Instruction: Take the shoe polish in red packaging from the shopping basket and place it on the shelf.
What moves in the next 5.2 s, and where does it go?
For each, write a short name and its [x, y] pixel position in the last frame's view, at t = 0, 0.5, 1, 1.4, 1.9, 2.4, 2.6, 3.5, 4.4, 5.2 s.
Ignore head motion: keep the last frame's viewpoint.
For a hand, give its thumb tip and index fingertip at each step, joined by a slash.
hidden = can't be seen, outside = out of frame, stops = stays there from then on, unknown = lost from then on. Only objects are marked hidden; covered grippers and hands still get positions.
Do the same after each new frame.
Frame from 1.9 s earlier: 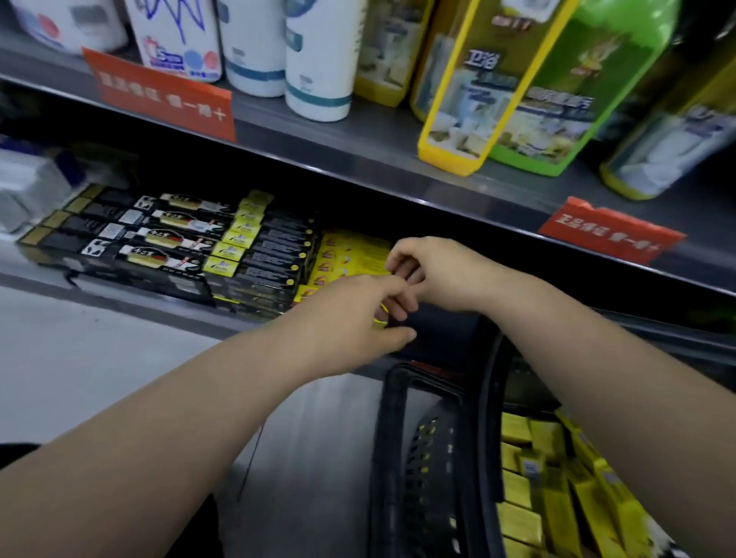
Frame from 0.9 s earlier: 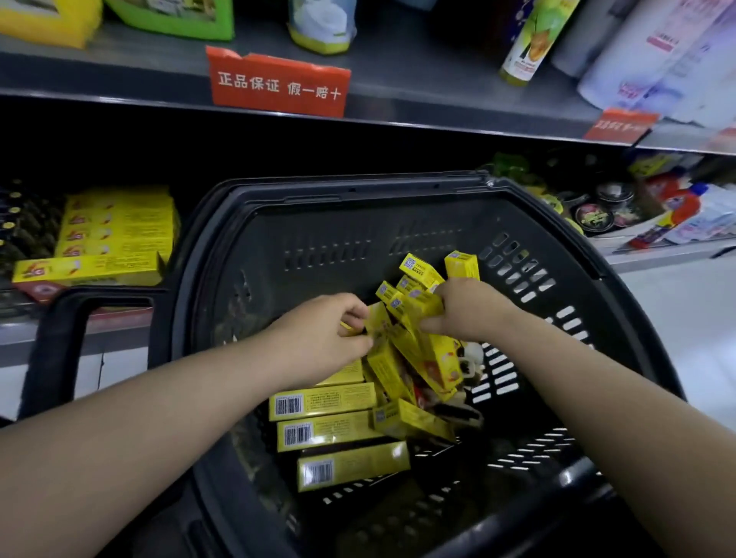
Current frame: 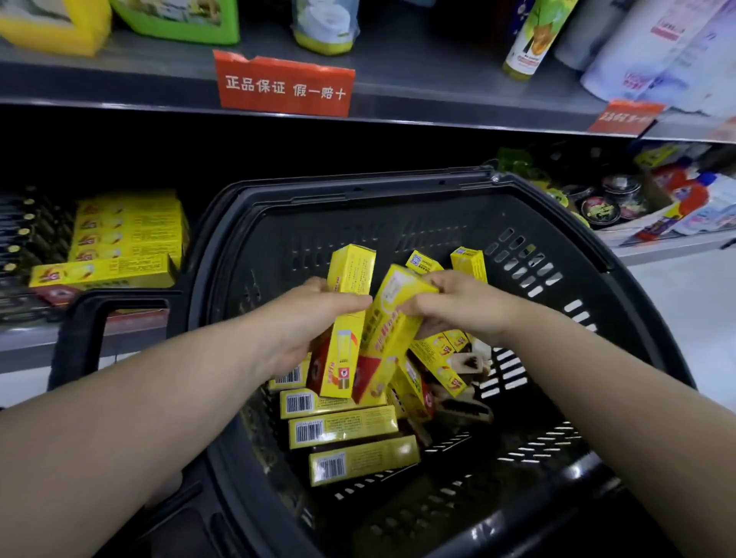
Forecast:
yellow and red shoe polish box: [343, 322] [324, 318] [325, 321] [309, 281] outside outside outside outside outside outside
yellow and red shoe polish box: [388, 334] [360, 313] [363, 314] [355, 273] [15, 273] outside outside outside [144, 216] [121, 226]
yellow and red shoe polish box: hidden [405, 378] [402, 373] [392, 281] [149, 239] [91, 200] [111, 213] [111, 253] [101, 251] [101, 251]
left hand: [374, 299]/[356, 294] [364, 301]/[325, 286] [365, 302]/[327, 287] [362, 248]/[348, 259] [37, 239]/[44, 240] outside outside outside outside outside
right hand: [393, 308]/[394, 311] [391, 332]/[392, 321] [398, 372]/[389, 336] [383, 222]/[369, 225] [165, 140]/[184, 177] [91, 163]/[140, 185] [104, 187]/[138, 197] [146, 285]/[122, 234] [170, 222]/[185, 196] outside

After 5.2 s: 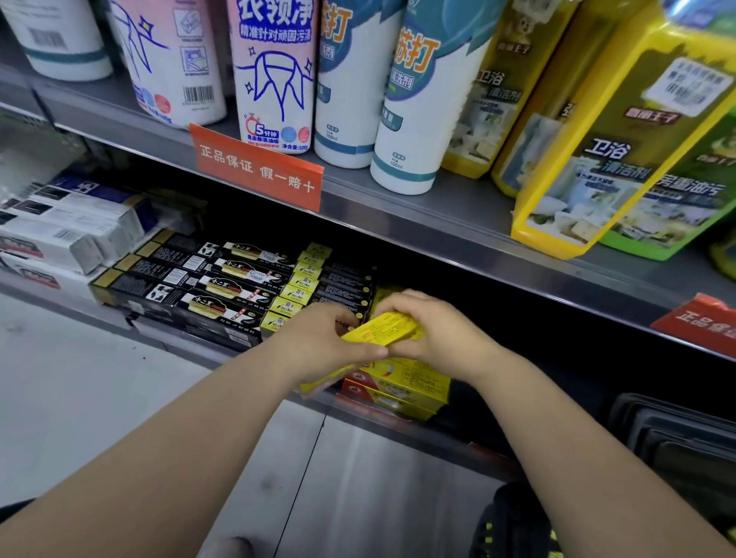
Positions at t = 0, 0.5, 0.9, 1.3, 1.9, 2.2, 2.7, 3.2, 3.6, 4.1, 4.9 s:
yellow and red shoe polish box: [359, 347] [414, 320] stops
left hand: [390, 351]/[361, 315] [374, 349]/[363, 304] [384, 350]/[380, 319] [517, 398]/[518, 370] outside outside outside outside/[712, 557] outside/[724, 552] outside outside/[683, 546]
right hand: [375, 350]/[367, 316] [434, 334]/[439, 315] [425, 349]/[446, 334] [493, 355]/[486, 340] outside outside outside outside outside outside outside

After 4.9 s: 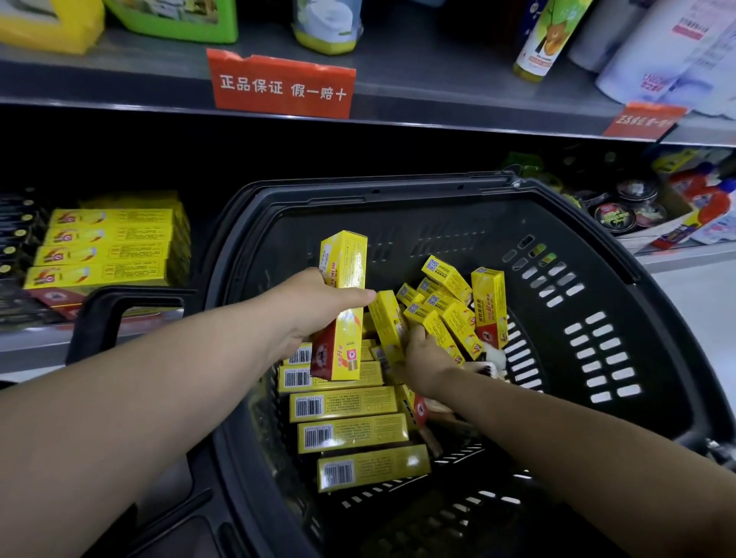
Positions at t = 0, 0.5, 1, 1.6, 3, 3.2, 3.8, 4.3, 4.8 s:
yellow and red shoe polish box: [340, 306] [340, 298] [332, 305] [332, 317] outside outside outside outside outside
yellow and red shoe polish box: [389, 327] [374, 277] [366, 289] [369, 304] outside outside outside [50, 209] [115, 184]
yellow and red shoe polish box: hidden hidden [399, 329] [426, 371] [113, 215] [120, 172] [128, 205] [109, 200] [109, 200]
left hand: [377, 294]/[349, 288] [382, 273]/[359, 283] [372, 294]/[355, 290] [372, 305]/[364, 302] outside outside outside outside outside
right hand: [388, 359]/[412, 333] [378, 316]/[359, 313] [420, 338]/[400, 299] [418, 355]/[404, 332] [104, 134]/[125, 169] [124, 151]/[183, 160] [154, 206]/[154, 197] [31, 154]/[33, 157] [124, 164]/[126, 168]

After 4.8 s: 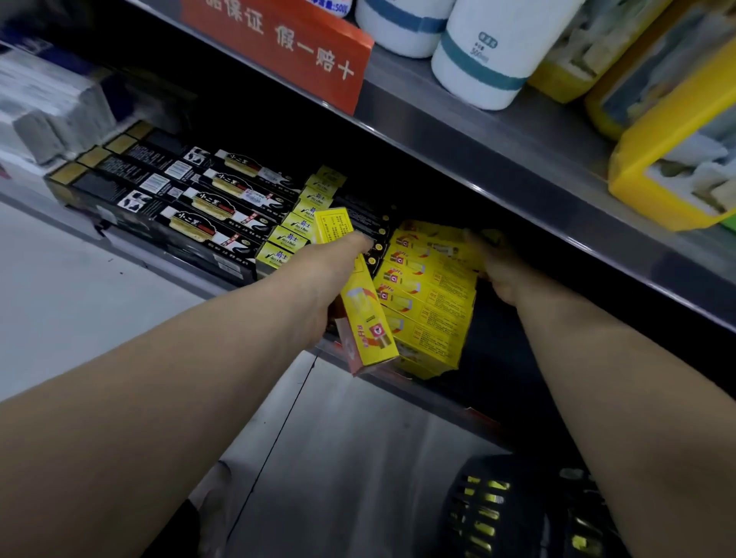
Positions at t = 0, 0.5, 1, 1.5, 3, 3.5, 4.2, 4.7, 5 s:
yellow and red shoe polish box: [354, 291] [369, 288] [393, 333] [471, 227] [439, 231] stops
left hand: [374, 237]/[358, 264] [388, 238]/[369, 268] [452, 297]/[412, 290] [415, 335]/[420, 311] outside outside outside outside/[702, 551] outside/[708, 526]
right hand: [463, 232]/[464, 238] [444, 237]/[441, 227] [418, 331]/[405, 278] [489, 242]/[506, 218] outside outside outside outside outside

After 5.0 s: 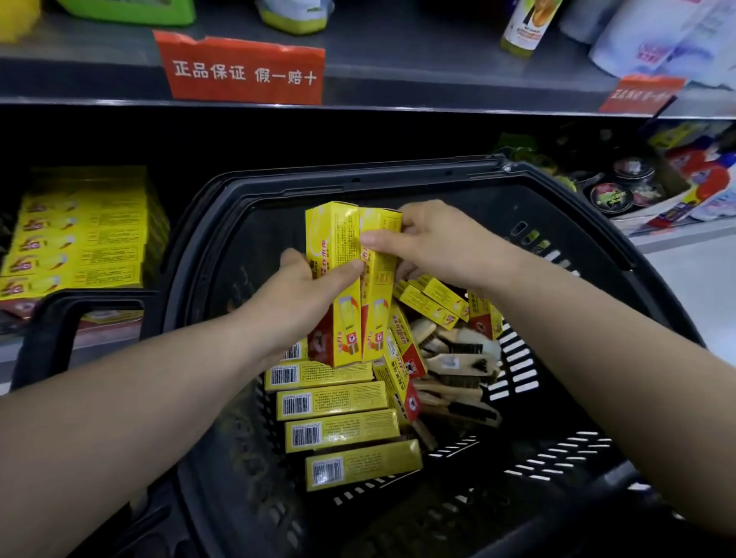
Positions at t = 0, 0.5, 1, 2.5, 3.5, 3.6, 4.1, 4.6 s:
yellow and red shoe polish box: [335, 284] [329, 299] [333, 300] outside outside outside outside outside
yellow and red shoe polish box: [378, 283] [362, 294] [369, 289] outside outside outside outside [34, 233]
yellow and red shoe polish box: [484, 314] [484, 299] [469, 281] [100, 241] [55, 231] [50, 215] stops
left hand: [362, 255]/[325, 262] [366, 295]/[346, 284] [370, 284]/[356, 275] outside outside outside outside outside
right hand: [356, 236]/[377, 249] [467, 270]/[472, 247] [458, 227]/[454, 227] [97, 256]/[130, 216] outside outside outside [37, 233]/[32, 212]

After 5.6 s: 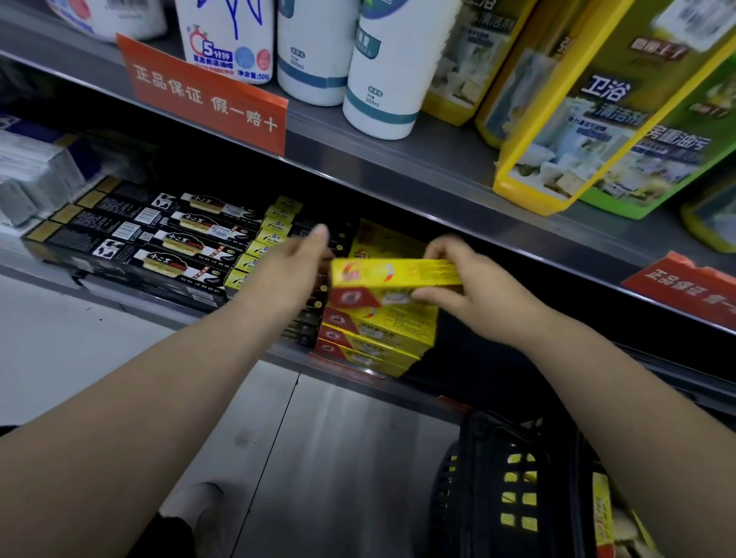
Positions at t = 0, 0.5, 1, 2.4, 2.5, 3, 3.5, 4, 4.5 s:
yellow and red shoe polish box: [394, 281] [387, 319] [357, 305] stops
yellow and red shoe polish box: hidden hidden outside [692, 557] [682, 530] [645, 513] [633, 497] [672, 516] [623, 478]
yellow and red shoe polish box: hidden hidden hidden outside outside [582, 515] outside [724, 534] outside
left hand: [331, 226]/[338, 255] [364, 346]/[364, 297] [458, 346]/[461, 316] outside/[652, 484] outside/[675, 521] outside/[650, 500] [694, 484]/[658, 499] [721, 495]/[717, 533] [688, 459]/[640, 469]
right hand: [409, 291]/[418, 263] [399, 298]/[394, 266] [489, 330]/[478, 315] outside/[733, 514] outside/[716, 477] [589, 550]/[585, 548] outside/[729, 546] outside/[646, 515] outside

